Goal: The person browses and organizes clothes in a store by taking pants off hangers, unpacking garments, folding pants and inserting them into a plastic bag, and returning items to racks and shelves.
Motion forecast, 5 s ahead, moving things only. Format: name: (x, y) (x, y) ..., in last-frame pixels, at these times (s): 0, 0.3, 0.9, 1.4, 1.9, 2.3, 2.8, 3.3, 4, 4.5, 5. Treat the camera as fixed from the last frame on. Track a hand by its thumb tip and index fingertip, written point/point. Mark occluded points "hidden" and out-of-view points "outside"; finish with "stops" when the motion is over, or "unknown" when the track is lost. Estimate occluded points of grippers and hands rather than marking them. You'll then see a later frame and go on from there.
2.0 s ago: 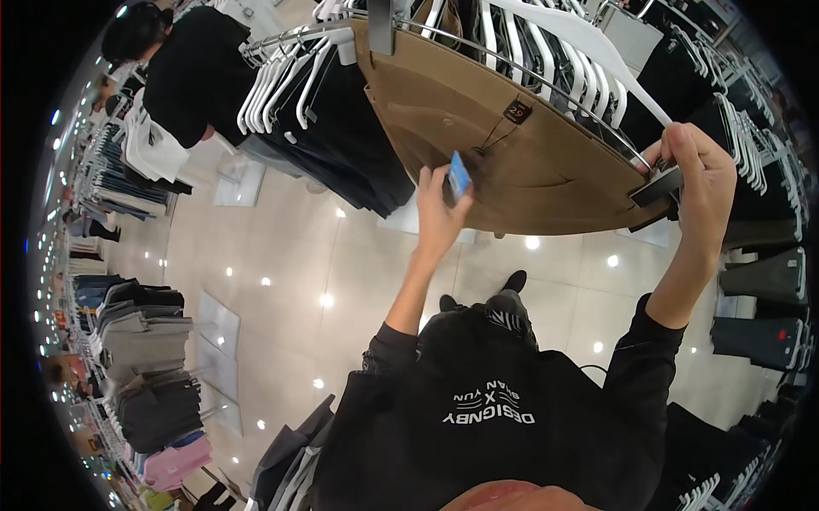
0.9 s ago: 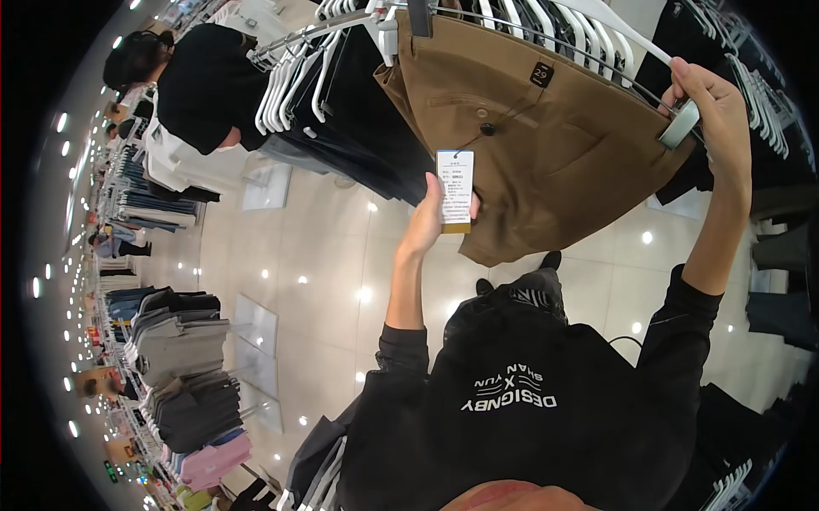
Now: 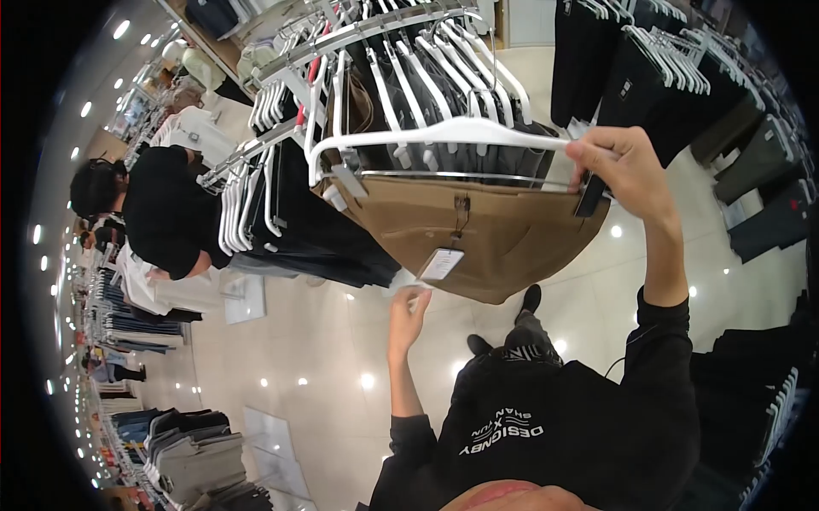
brown pants: (471, 236) (459, 248) (456, 232) (439, 265) (423, 258) (411, 296) (471, 287) (498, 313) (488, 316) (463, 324) (473, 319)
white clip hanger: (461, 130) (446, 174) (461, 166) (433, 202) (431, 163) (484, 186) (494, 213) (476, 245) (550, 246) (399, 71) (419, 44)
left hand: (422, 287)/(422, 290) (464, 298)/(467, 294) (476, 243)/(496, 225) (486, 252)/(487, 245) (463, 274)/(471, 277) (414, 293)/(351, 294) (449, 277)/(436, 265) (476, 288)/(473, 279) (478, 294)/(478, 290) (451, 313)/(450, 310) (461, 308)/(461, 307)
right hand: (566, 147)/(569, 168) (526, 183)/(532, 193) (531, 193)/(538, 197) (519, 203)/(524, 203) (528, 153)/(531, 156) (574, 159)/(580, 172) (563, 217)/(558, 183) (479, 290)/(465, 247) (530, 260)/(520, 238) (333, 294)/(370, 192) (325, 106)/(360, 83)

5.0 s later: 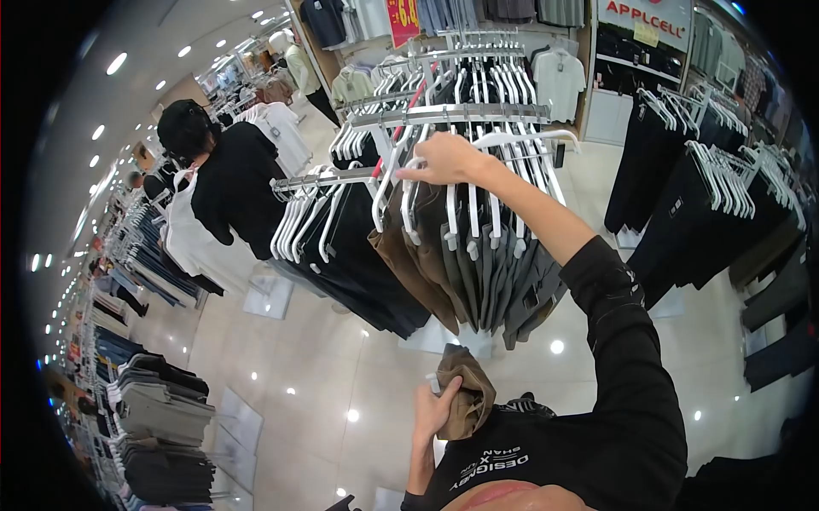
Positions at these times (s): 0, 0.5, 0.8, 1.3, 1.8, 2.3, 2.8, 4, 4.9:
brown pants: (466, 391) (471, 391) (466, 380) (517, 353) (595, 351) (693, 331) (718, 265) (666, 187) (667, 152)
white clip hanger: (493, 141) (499, 147) (488, 146) (488, 146) (488, 146) (488, 146) (488, 146) (510, 148) (588, 131)
left hand: (458, 379)/(459, 378) (465, 378)/(465, 375) (455, 359)/(458, 354) (495, 338)/(505, 341) (576, 337)/(582, 334) (652, 292)/(642, 289) (705, 238)/(697, 249) (505, 144)/(501, 129) (595, 147)/(589, 134)
right hand: (400, 178)/(434, 164) (424, 172)/(421, 136) (475, 345)/(491, 332) (498, 392)/(520, 364) (592, 379)/(600, 368) (726, 323)/(724, 318) (733, 247)/(732, 245) (681, 157)/(674, 155) (672, 131)/(668, 129)

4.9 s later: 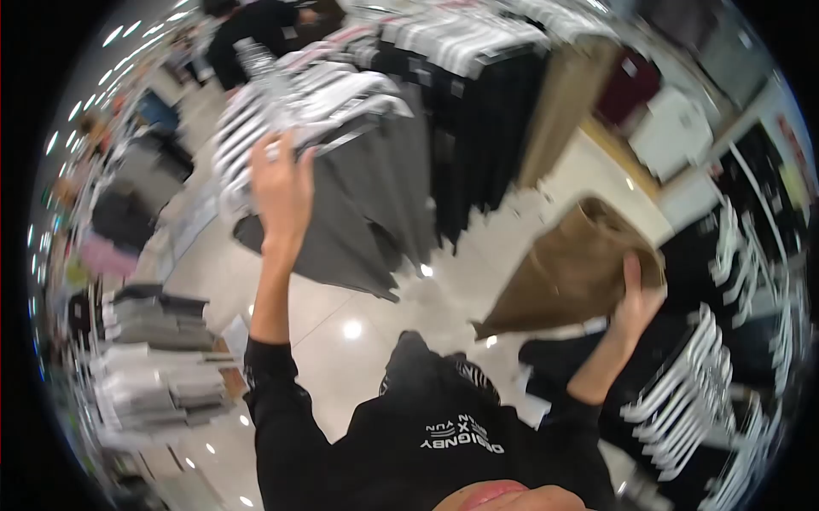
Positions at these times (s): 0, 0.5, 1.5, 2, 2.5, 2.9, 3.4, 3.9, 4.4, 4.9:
brown pants: (576, 271) (613, 187) (617, 123) (674, 125) (699, 121) (693, 114) (696, 104) (727, 117) (728, 134) (730, 122)
left hand: (308, 149)/(292, 130) (585, 247)/(587, 217) (606, 91)/(610, 96) (662, 89)/(673, 102) (694, 85)/(703, 97) (674, 86)/(688, 101) (689, 91)/(692, 92) (711, 110)/(715, 128) (724, 124)/(723, 126) (730, 117)/(732, 117)
right hand: (625, 254)/(630, 245) (663, 153)/(656, 142) (631, 174)/(627, 157) (674, 159)/(681, 145) (700, 137)/(707, 128) (707, 104)/(706, 99) (711, 118)/(710, 116) (737, 113)/(738, 112) (735, 148)/(734, 145) (727, 129)/(726, 122)

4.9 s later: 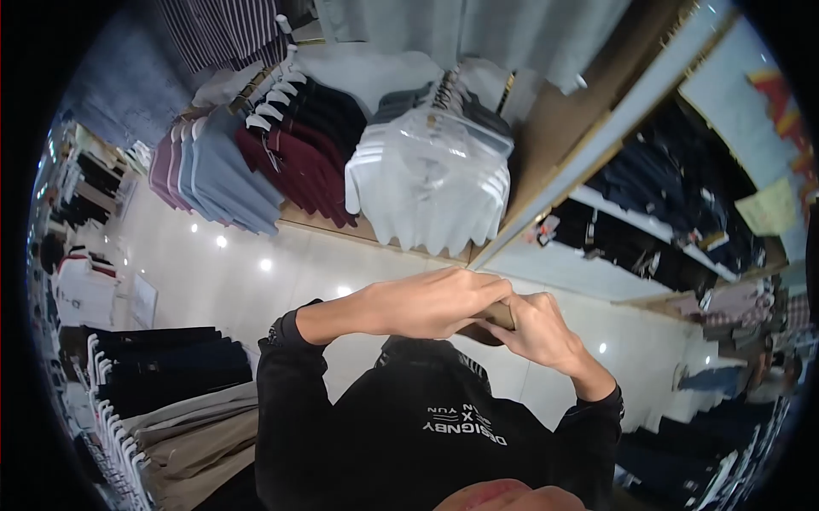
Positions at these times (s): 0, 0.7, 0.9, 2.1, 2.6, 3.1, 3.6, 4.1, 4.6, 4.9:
brown pants: (493, 319) (580, 187) (612, 156) (448, 285) (430, 247) (451, 204) (442, 173) (435, 167) (426, 187) (426, 187)
clear plastic bag: (448, 151) (436, 138) (430, 173) (455, 279) (428, 249) (450, 191) (442, 162) (440, 155) (433, 175) (433, 175)
left hand: (480, 319)/(499, 302) (344, 131)/(365, 110) (355, 183)/(373, 153) (444, 293)/(448, 238) (378, 264)/(406, 220) (400, 180)/(390, 182) (402, 116)/(392, 113) (390, 124)/(383, 115) (432, 325)/(428, 319) (434, 321)/(430, 307)
right hand: (489, 330)/(488, 288) (585, 180)/(581, 157) (545, 172)/(535, 145) (465, 273)/(442, 268) (484, 227)/(482, 217) (507, 166)/(504, 161) (490, 134)/(500, 136) (507, 156)/(507, 147) (482, 274)/(485, 274) (498, 300)/(500, 302)

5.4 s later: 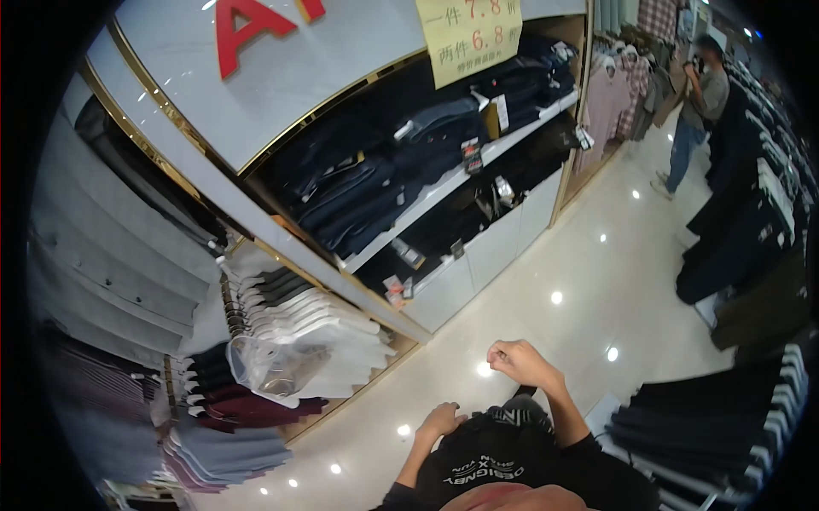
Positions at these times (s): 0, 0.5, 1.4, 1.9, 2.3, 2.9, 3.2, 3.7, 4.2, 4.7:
dark navy folded pants: hidden (518, 170) (518, 170) (509, 166) (516, 156) (571, 188) (565, 176) (570, 181) (586, 185) (589, 231)
left hand: (466, 416)/(456, 408) (571, 304)/(565, 294) (494, 176)/(493, 184) (486, 167)/(484, 170) (504, 167)/(502, 169) (582, 192)/(567, 207) (570, 223)/(561, 231) (597, 210)/(572, 205) (609, 208)/(580, 207) (595, 247)/(576, 255)
right hand: (493, 361)/(493, 358) (602, 287)/(601, 293) (594, 172)/(593, 177) (557, 160)/(555, 166) (544, 165)/(545, 174) (561, 182)/(547, 197) (552, 161)/(531, 147) (579, 193)/(571, 192) (594, 202)/(574, 199) (588, 235)/(582, 235)

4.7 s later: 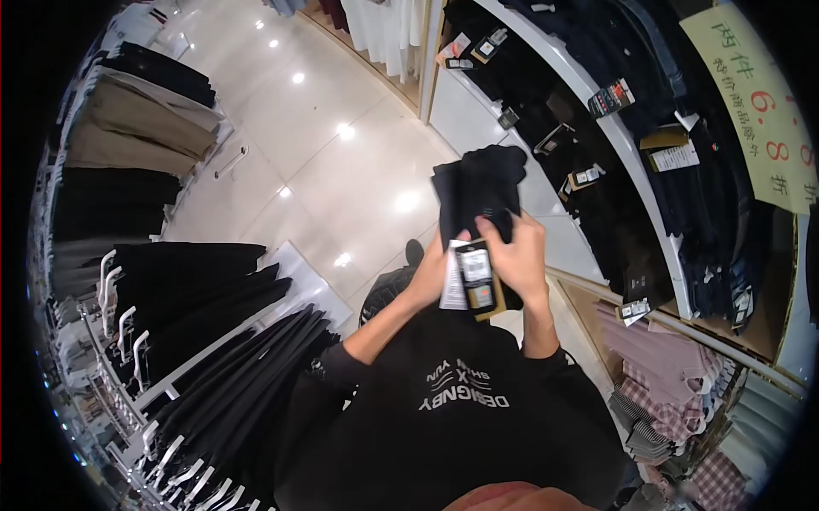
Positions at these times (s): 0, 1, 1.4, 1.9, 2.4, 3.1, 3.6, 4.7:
dark navy folded pants: (480, 204) (505, 241) (508, 241) (503, 240) (513, 243) (529, 247) (582, 209) (603, 206)
left hand: (469, 238)/(464, 212) (402, 219)/(428, 223) (468, 248)/(485, 249) (460, 243)/(491, 240) (397, 230)/(442, 216) (519, 248)/(513, 225) (567, 231)/(570, 204) (612, 176)/(612, 171)
right hand: (483, 222)/(487, 216) (595, 236)/(588, 217) (528, 207)/(537, 230) (509, 232)/(519, 231) (591, 254)/(593, 229) (600, 270)/(578, 237) (612, 212)/(610, 199) (623, 198)/(625, 201)

